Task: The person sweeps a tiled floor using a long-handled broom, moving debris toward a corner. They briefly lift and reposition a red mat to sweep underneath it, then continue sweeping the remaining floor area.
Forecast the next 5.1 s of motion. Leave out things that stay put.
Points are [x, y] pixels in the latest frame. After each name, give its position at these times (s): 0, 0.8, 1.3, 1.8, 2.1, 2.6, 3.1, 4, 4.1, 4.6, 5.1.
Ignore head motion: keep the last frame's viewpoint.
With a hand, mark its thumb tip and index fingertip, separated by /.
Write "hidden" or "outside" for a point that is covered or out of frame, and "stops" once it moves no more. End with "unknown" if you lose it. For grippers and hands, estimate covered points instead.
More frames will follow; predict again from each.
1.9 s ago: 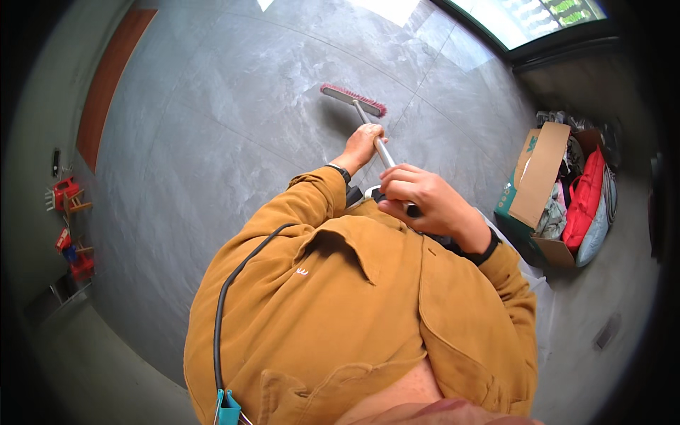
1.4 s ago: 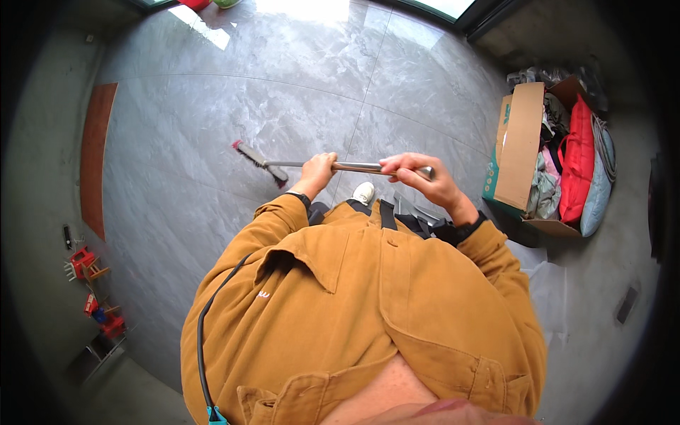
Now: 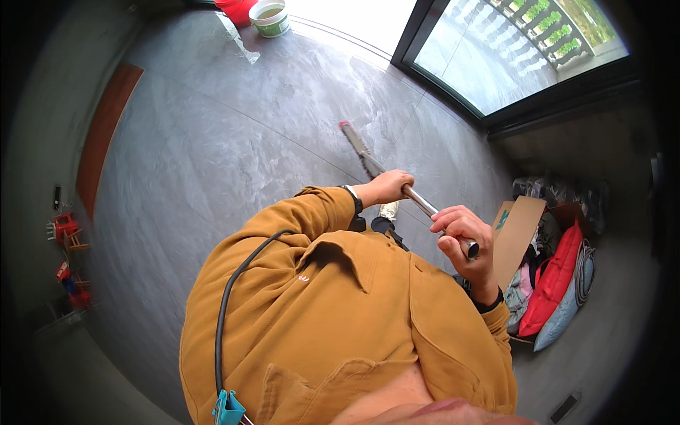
long-handled broom with red bristles: [404, 188] [393, 103] [386, 11] outside outside outside outside outside outside outside outside
left hand: [411, 197]/[407, 188] [410, 127]/[405, 123] [406, 38]/[406, 34] [368, 20]/[365, 18] [377, 2]/[372, 0] [377, 13]/[374, 10] outside outside outside outside outside
right hand: [435, 238]/[450, 240] [483, 101]/[483, 108] [418, 10]/[426, 9] outside outside outside outside outside outside outside outside

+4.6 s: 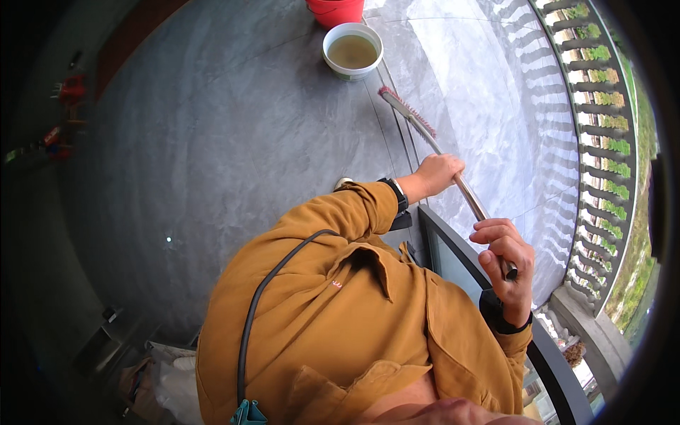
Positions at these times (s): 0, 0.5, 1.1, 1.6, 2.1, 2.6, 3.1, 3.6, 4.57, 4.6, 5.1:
long-handled broom with red bristles: [442, 156] [400, 168] [427, 155] [441, 162] [356, 182] [358, 170] [303, 191] [283, 215] [198, 243] [196, 242] [165, 214]
left hand: [461, 176]/[454, 173] [431, 192]/[428, 187] [448, 181]/[447, 175] [462, 192]/[461, 186] [365, 185]/[362, 180] [382, 159]/[379, 158] [353, 159]/[347, 160] [321, 189]/[317, 189] [228, 215]/[228, 214] [223, 217]/[223, 216] [210, 175]/[203, 178]
right hand: [478, 252]/[492, 257] [514, 239]/[509, 249] [480, 207]/[484, 219] [501, 244]/[498, 255] [418, 195]/[410, 201] [348, 209]/[361, 204] [380, 211]/[379, 198] [254, 256]/[272, 246] [171, 273]/[177, 268] [170, 269]/[176, 265] [150, 286]/[153, 277]

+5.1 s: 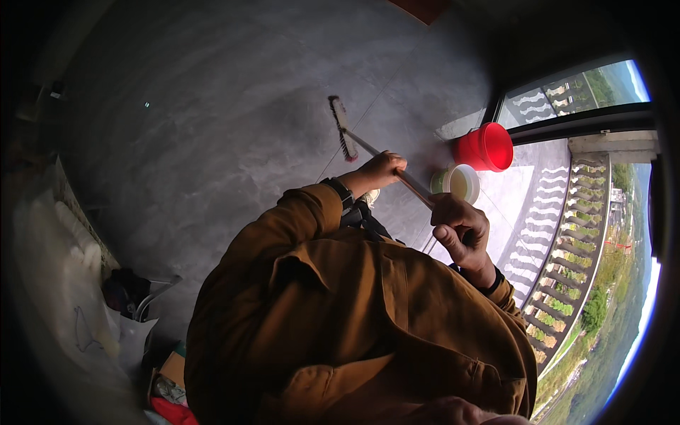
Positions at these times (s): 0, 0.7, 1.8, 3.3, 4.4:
long-handled broom with red bristles: [391, 166] [385, 95] [460, 32] [445, 3] outside
left hand: [401, 176]/[397, 171] [390, 122]/[388, 118] [462, 53]/[455, 52] [438, 19]/[430, 17] outside
right hand: [430, 233]/[444, 233] [469, 117]/[469, 125] [484, 24]/[485, 29] [479, 3]/[478, 4] outside

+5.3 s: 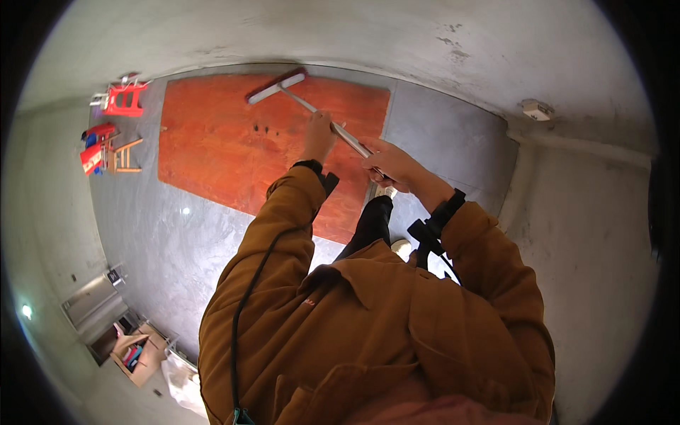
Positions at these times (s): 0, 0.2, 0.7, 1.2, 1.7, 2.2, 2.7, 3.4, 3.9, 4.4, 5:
long-handled broom with red bristles: [317, 113] [382, 112] [442, 162] [479, 158] [418, 134] [456, 146] [445, 122] [532, 217] [526, 260] [555, 244] [543, 272]
left hand: [338, 123]/[330, 124] [404, 139]/[397, 135] [463, 212]/[461, 206] [483, 191]/[483, 185] [441, 172]/[435, 168] [471, 181]/[470, 178] [453, 149]/[450, 146] [519, 240]/[520, 234] [508, 277]/[509, 270] [536, 262]/[540, 258] [526, 316]/[534, 311]
right hand: [365, 169]/[357, 145] [432, 186]/[428, 163] [518, 285]/[511, 252] [512, 255]/[511, 228] [503, 237]/[492, 209] [516, 241]/[510, 216] [515, 207]/[517, 200] [536, 312]/[538, 321] [528, 339]/[531, 343] [548, 345]/[545, 350] [534, 391]/[533, 398]

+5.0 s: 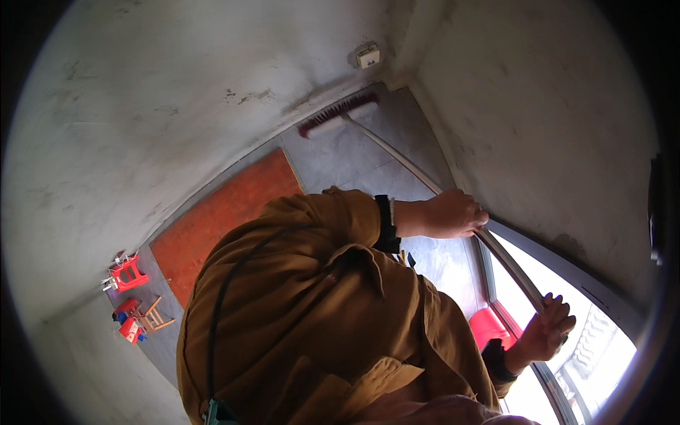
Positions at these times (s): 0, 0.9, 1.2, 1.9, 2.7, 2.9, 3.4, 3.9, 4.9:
long-handled broom with red bristles: [431, 185] [483, 262] [468, 265] [464, 286] hidden hidden [527, 174] hidden [458, 239]
left hand: [472, 233]/[474, 222] [476, 245]/[475, 231] [465, 242]/[460, 225] [523, 295]/[531, 292] unknown
right hand: [544, 305]/[548, 315] [532, 368]/[535, 360] [539, 358]/[536, 348] unknown

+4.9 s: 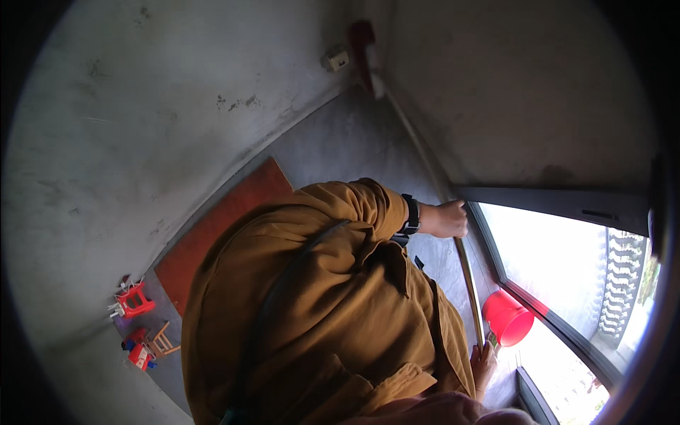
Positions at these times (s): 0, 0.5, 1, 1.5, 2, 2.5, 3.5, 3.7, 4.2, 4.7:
long-handled broom with red bristles: [444, 198] [407, 175] [353, 130] [383, 137] [407, 149] [409, 164] [422, 212] [425, 203] [427, 256] [426, 267]
left hand: [452, 230]/[449, 229] [414, 196]/[413, 196] [371, 148]/[369, 146] [397, 163]/[396, 160] [410, 172]/[412, 171] [411, 190]/[410, 189] [417, 240]/[419, 241] [420, 224]/[421, 224] [418, 269]/[418, 268] [413, 281]/[412, 281]
right hand: [475, 347]/[485, 341] [449, 290]/[454, 284] [417, 166]/[412, 168] [443, 195]/[439, 190] [449, 215]/[445, 209] [439, 234]/[433, 233] [426, 298]/[424, 289] [436, 279]/[431, 267] [424, 336]/[422, 322] [422, 343]/[418, 331]

